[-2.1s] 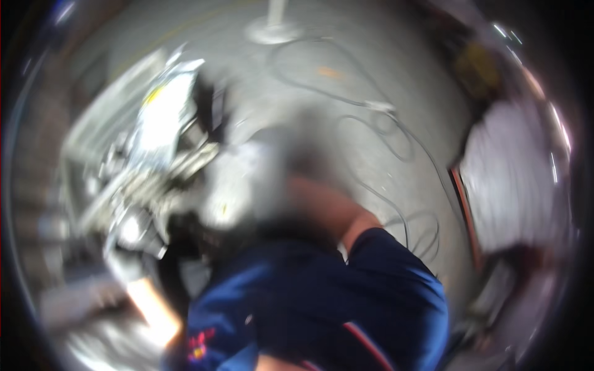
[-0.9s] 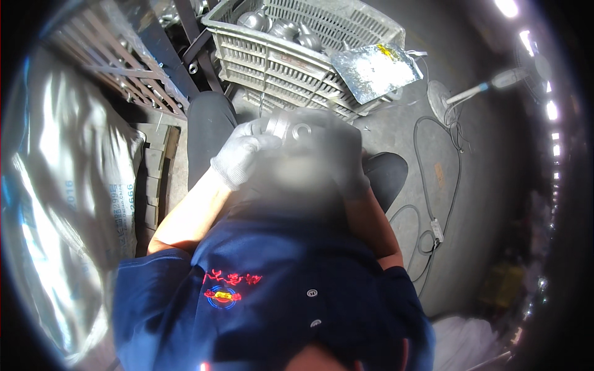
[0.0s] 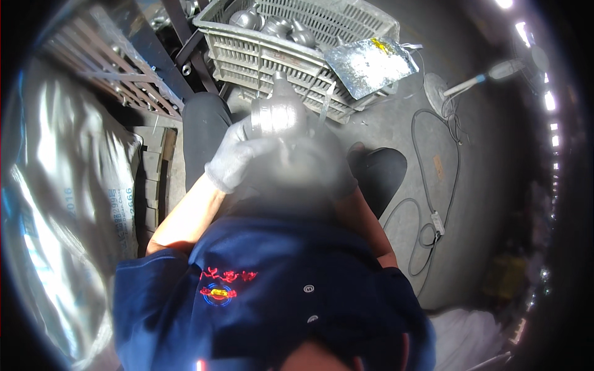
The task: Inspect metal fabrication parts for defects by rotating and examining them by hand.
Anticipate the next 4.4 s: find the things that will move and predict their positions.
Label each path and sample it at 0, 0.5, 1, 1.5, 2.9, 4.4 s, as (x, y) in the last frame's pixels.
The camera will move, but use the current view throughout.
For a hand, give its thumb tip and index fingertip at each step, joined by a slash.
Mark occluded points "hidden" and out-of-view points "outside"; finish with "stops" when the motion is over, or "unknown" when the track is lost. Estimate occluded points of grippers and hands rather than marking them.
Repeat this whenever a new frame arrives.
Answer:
silver cast metal valve body: (279, 115) (269, 113) (268, 114) (264, 111) (264, 118) (264, 121)
thin metal putty spatula: (326, 105) (304, 118) (291, 139) (286, 136) (286, 143) (291, 136)
left hand: (274, 148)/(285, 122) (261, 128)/(267, 104) (260, 131)/(266, 105) (262, 134)/(267, 107) (261, 142)/(269, 115) (260, 141)/(269, 120)
right hand: (309, 141)/(301, 117) (313, 153)/(313, 131) (309, 164)/(299, 145) (314, 164)/(302, 144) (322, 161)/(310, 142) (316, 156)/(303, 137)

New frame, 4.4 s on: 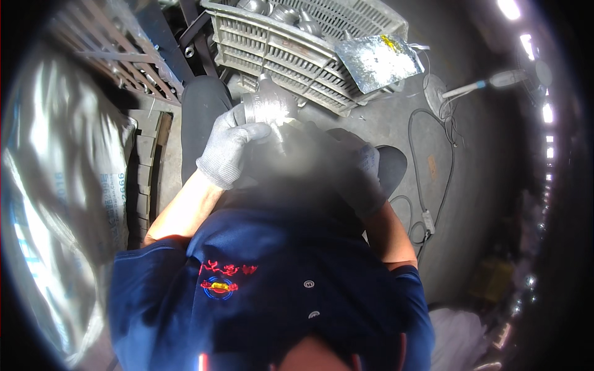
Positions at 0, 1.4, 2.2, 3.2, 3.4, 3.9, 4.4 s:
silver cast metal valve body: (270, 108) (273, 109) (279, 111) stops
thin metal putty spatula: (297, 125) (292, 128) hidden hidden (308, 97) hidden hidden
left hand: (264, 129)/(275, 107) (267, 131)/(278, 113) (270, 128)/(279, 108) (275, 135)/(288, 119) (275, 135)/(288, 117) (277, 138)/(287, 117) (273, 130)/(285, 105)
right hand: (321, 147)/(309, 127) (323, 154)/(309, 137) (297, 145)/(286, 123) (287, 135)/(297, 100) (293, 135)/(302, 101) (290, 132)/(300, 102) (301, 150)/(304, 117)

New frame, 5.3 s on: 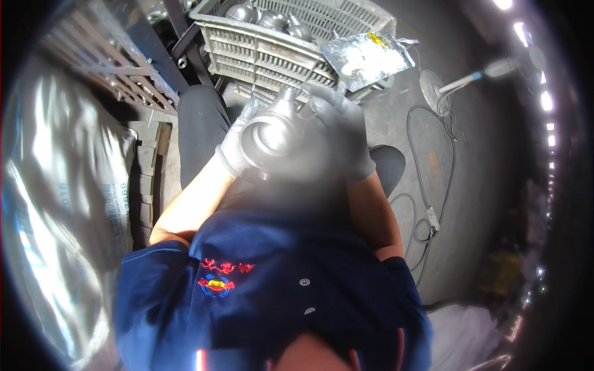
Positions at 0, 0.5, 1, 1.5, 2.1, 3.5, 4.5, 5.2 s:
silver cast metal valve body: (273, 136) (270, 111) (269, 110) (271, 108) (276, 116) hidden hidden hidden
thin metal putty spatula: (339, 91) (340, 107) (341, 123) (338, 125) (339, 124) (297, 147) hidden (318, 128)
left hand: (248, 100)/(287, 96) (237, 91)/(263, 83) (242, 92)/(273, 86) (243, 85)/(253, 82) (250, 96)/(255, 99) unknown
right hand: (315, 102)/(306, 90) (295, 150)/(285, 150) (300, 150)/(291, 126) (305, 139)/(304, 120) (322, 131)/(313, 149) (297, 163)/(289, 155) (280, 177)/(274, 169) (303, 143)/(297, 137)

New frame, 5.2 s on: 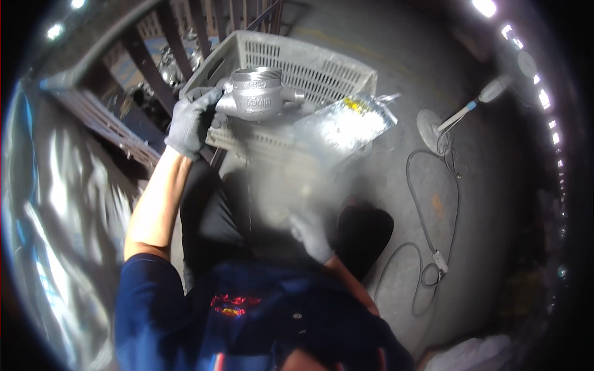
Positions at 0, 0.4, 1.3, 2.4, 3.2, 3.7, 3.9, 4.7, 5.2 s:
silver cast metal valve body: (257, 95) (265, 185) (260, 201) (250, 197) (250, 197) (259, 205) (259, 206) (255, 196) (249, 197)
thin metal putty spatula: (304, 198) (333, 174) (312, 168) (272, 203) (266, 203) (276, 183) (280, 174) (273, 181) (270, 193)
left hand: (218, 90)/(222, 92) (226, 185)/(231, 183) (236, 177)/(267, 174) (217, 179)/(242, 173) (220, 178)/(243, 173) (236, 189)/(257, 184) (235, 195)/(249, 184) (224, 177)/(250, 172) (224, 175)/(254, 170)
right hand: (290, 215)/(285, 209) (303, 189)/(291, 186) (298, 184)/(286, 183) (286, 227)/(276, 210) (284, 228)/(276, 212) (264, 209)/(271, 181) (264, 213)/(267, 188) (284, 209)/(280, 203) (283, 217)/(278, 196)

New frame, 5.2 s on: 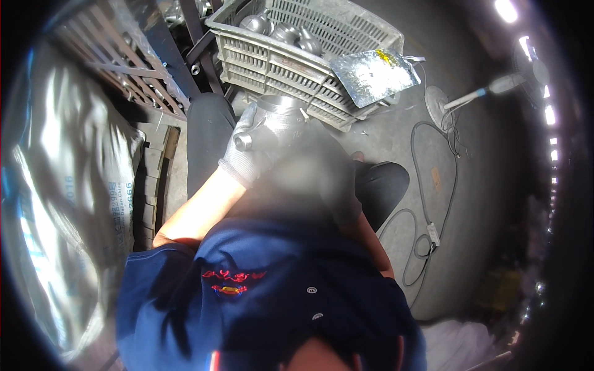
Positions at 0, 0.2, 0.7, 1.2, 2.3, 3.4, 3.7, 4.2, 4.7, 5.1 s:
silver cast metal valve body: (277, 127) (278, 128) (278, 130) (278, 130) (291, 134) (281, 110) (290, 112) (291, 122) (288, 130) (290, 131)
thin metal putty spatula: (308, 119) (309, 126) (306, 129) hidden hidden (341, 123) (351, 123) (353, 127) (349, 130) (349, 131)
left hand: (252, 102)/(287, 98) (259, 106)/(290, 100) (255, 106)/(283, 97) (251, 107)/(283, 101) (261, 112)/(292, 113) (245, 95)/(245, 88) (252, 100)/(258, 91) (262, 101)/(264, 96) (259, 98)/(268, 101) (264, 102)/(272, 99)
right hand: (319, 147)/(317, 123) (315, 148)/(315, 125) (316, 155)/(314, 133) (314, 159)/(309, 137) (303, 134)/(328, 98) (311, 146)/(311, 122) (325, 142)/(320, 125) (337, 138)/(324, 129) (338, 137)/(322, 159) (340, 140)/(320, 158)

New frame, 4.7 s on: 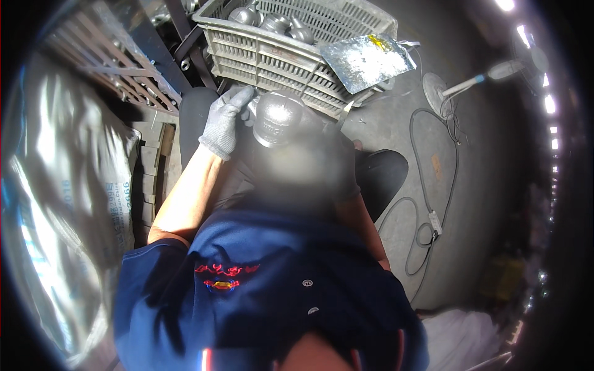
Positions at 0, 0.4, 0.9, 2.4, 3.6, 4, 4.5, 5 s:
silver cast metal valve body: hidden hidden hidden hidden (286, 95) (304, 104) (296, 130) (295, 115)
thin metal putty spatula: (343, 117) (343, 118) (309, 145) hidden (347, 98) (372, 98) (360, 102) hidden
right hand: (331, 125)/(316, 148) (334, 129)/(314, 147) (305, 167)/(297, 155) (289, 177)/(282, 167) (318, 117)/(307, 105) (343, 118)/(319, 105) (336, 111)/(326, 104) (294, 150)/(281, 145)

